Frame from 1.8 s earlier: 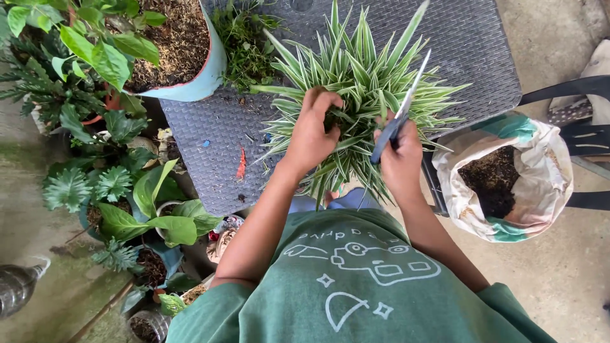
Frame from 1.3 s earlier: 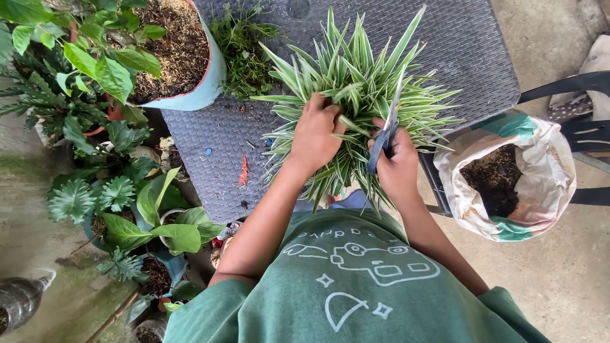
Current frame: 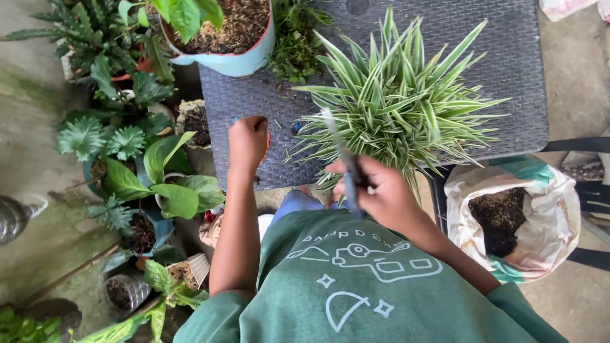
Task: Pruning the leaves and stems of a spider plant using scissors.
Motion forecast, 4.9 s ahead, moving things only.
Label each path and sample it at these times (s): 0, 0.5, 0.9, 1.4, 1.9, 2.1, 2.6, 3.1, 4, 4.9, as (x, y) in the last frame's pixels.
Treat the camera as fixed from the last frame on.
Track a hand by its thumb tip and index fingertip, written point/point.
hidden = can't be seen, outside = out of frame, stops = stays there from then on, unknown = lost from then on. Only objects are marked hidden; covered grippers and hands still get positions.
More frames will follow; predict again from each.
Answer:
blue-handled scissors: (348, 167) (320, 163) (303, 174) (302, 169) (332, 169) (356, 172) (347, 179) (343, 168) (301, 175) (315, 171)
left hand: (264, 122)/(264, 118) (302, 118)/(295, 99) (294, 111)/(297, 111) (292, 118)/(291, 124) (265, 128)/(253, 133) (268, 122)/(262, 127) (318, 119)/(320, 115) (331, 113)/(331, 110) (251, 135)/(248, 128) (307, 124)/(306, 129)
right hand: (342, 188)/(334, 168) (314, 178)/(307, 175) (300, 182)/(291, 188) (299, 171)/(290, 181) (325, 181)/(318, 185) (352, 185)/(341, 186) (347, 190)/(334, 196) (350, 172)/(330, 184) (297, 184)/(294, 193) (311, 175)/(306, 185)

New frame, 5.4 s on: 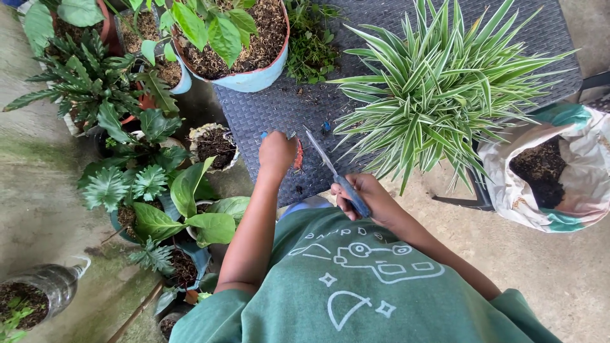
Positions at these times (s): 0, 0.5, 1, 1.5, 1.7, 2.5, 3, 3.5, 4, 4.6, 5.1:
blue-handled scissors: (337, 175) (382, 174) (371, 185) (362, 172) (370, 174) (384, 175) (374, 164) (376, 159) (364, 179) (348, 167) (341, 177)
left hand: (295, 138)/(285, 145) (366, 151)/(354, 147) (340, 132)/(339, 135) (337, 135)/(334, 139) (336, 125)/(334, 126) (355, 130)/(353, 129) (328, 127)/(329, 126) (328, 131)/(331, 140) (323, 135)/(322, 141) (320, 134)/(323, 139) (296, 136)/(290, 139)
right hand: (338, 188)/(337, 195) (378, 191)/(370, 193) (375, 198)/(366, 207) (361, 183)/(358, 193) (369, 183)/(365, 193) (386, 181)/(372, 195) (372, 172)/(368, 184) (374, 165)/(369, 180) (364, 188)/(361, 197) (348, 172)/(345, 186) (342, 190)/(341, 194)

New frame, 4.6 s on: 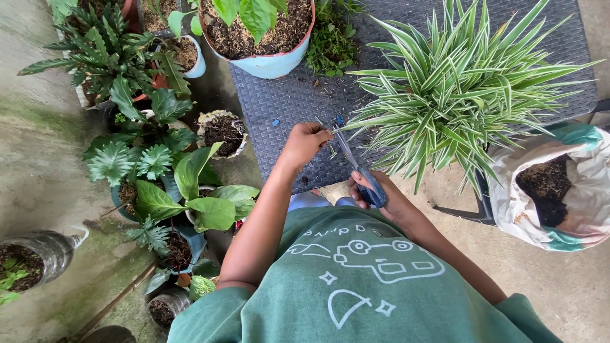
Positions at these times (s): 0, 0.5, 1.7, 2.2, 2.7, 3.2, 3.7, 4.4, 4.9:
blue-handled scissors: (356, 168) (348, 177) (478, 185) (454, 166) (452, 168) (470, 176) (465, 173) (423, 175) (461, 185)
left hand: (329, 133)/(331, 138) (304, 132)/(298, 136) (436, 107)/(435, 102) (412, 117)/(415, 119) (410, 122)/(412, 128) (424, 137)/(420, 131) (431, 136)/(433, 129) (328, 125)/(324, 125) (357, 119)/(354, 122)
right hand: (355, 173)/(351, 186) (349, 190)/(347, 194) (491, 201)/(467, 206) (465, 174)/(446, 187) (458, 173)/(443, 188) (485, 185)/(461, 199) (474, 180)/(455, 195) (432, 185)/(423, 197) (480, 202)/(455, 208)

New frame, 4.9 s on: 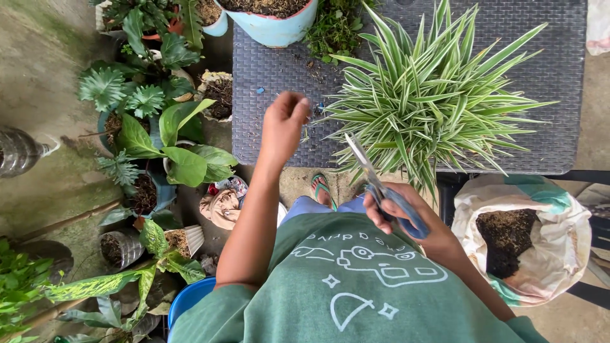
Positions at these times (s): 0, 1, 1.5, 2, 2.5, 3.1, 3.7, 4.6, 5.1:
blue-handled scissors: (376, 185) (342, 179) (338, 177) (399, 163) (413, 163) (485, 176) (458, 194) (468, 133) (418, 161)
left hand: (307, 100)/(307, 104) (303, 141)/(304, 144) (288, 137)/(294, 140) (323, 108)/(319, 102) (373, 96)/(368, 102) (433, 179)/(435, 173) (398, 125)/(399, 115) (345, 133)/(342, 134) (308, 120)/(286, 99)
right hand: (384, 203)/(368, 207) (348, 185)/(340, 199) (340, 190)/(338, 200) (405, 177)/(387, 185) (418, 179)/(400, 187) (472, 183)/(461, 186) (449, 207)/(445, 207) (453, 146)/(451, 147) (407, 170)/(414, 167)

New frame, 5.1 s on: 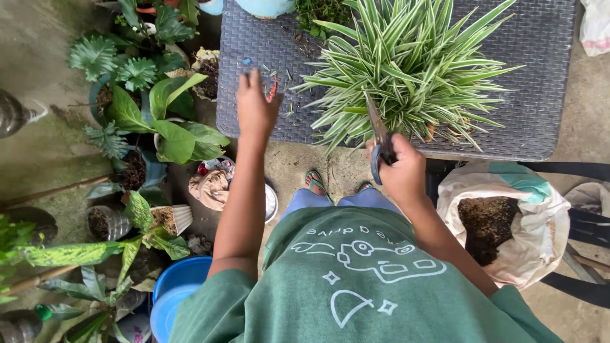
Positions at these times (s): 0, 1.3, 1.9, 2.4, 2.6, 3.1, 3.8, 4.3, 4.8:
blue-handled scissors: (380, 139) (397, 112) (395, 110) (392, 107) (392, 110) (392, 116) hidden hidden (395, 113)
spider plant in an orange pot: (400, 71) (374, 53) (364, 51) (369, 45) (367, 46) (374, 52) (356, 65) (371, 53) (374, 53)
left hand: (278, 95)/(255, 70) (352, 99)/(355, 100) (348, 122)/(345, 103) (350, 91)/(357, 80) (353, 101)/(349, 90) (353, 92)/(354, 96) (342, 118)/(343, 116) (346, 97)/(351, 104) (369, 99)/(367, 93)
right hand: (370, 149)/(376, 145) (404, 105)/(408, 99) (396, 96)/(398, 92) (394, 90)/(392, 88) (392, 91)/(391, 89) (403, 97)/(401, 92) (398, 98)/(401, 89) (406, 97)/(410, 91) (408, 97)/(412, 93)

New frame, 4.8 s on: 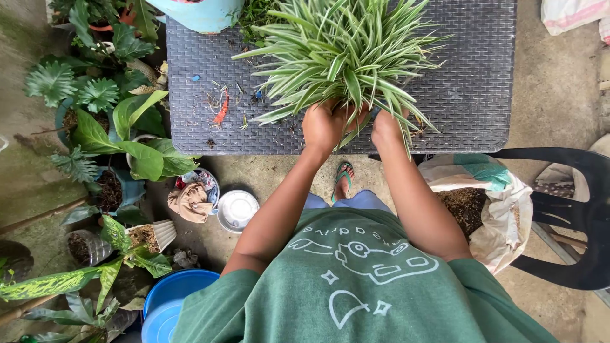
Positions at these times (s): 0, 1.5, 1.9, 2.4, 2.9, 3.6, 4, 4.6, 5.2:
blue-handled scissors: (375, 113) (413, 131) (380, 94) (365, 111) (371, 106) (381, 97) (370, 106) (386, 98) (374, 107)
spider plant in an orange pot: (347, 57) (344, 43) (335, 45) (342, 38) (353, 41) (386, 43) (381, 43) (390, 42) (414, 51)
left hand: (345, 105)/(343, 99) (364, 92)/(354, 78) (360, 86)/(353, 80) (344, 96)/(338, 89) (343, 101)/(342, 100) (285, 103)/(276, 93) (350, 89)/(344, 78) (326, 88)/(325, 87) (369, 83)/(365, 63)
right hand: (386, 96)/(390, 92) (388, 135)/(394, 131) (369, 102)/(374, 85) (373, 111)/(369, 94) (372, 109)/(378, 89) (374, 107)/(382, 95) (379, 117)/(378, 103) (384, 106)/(388, 94) (381, 120)/(388, 99)

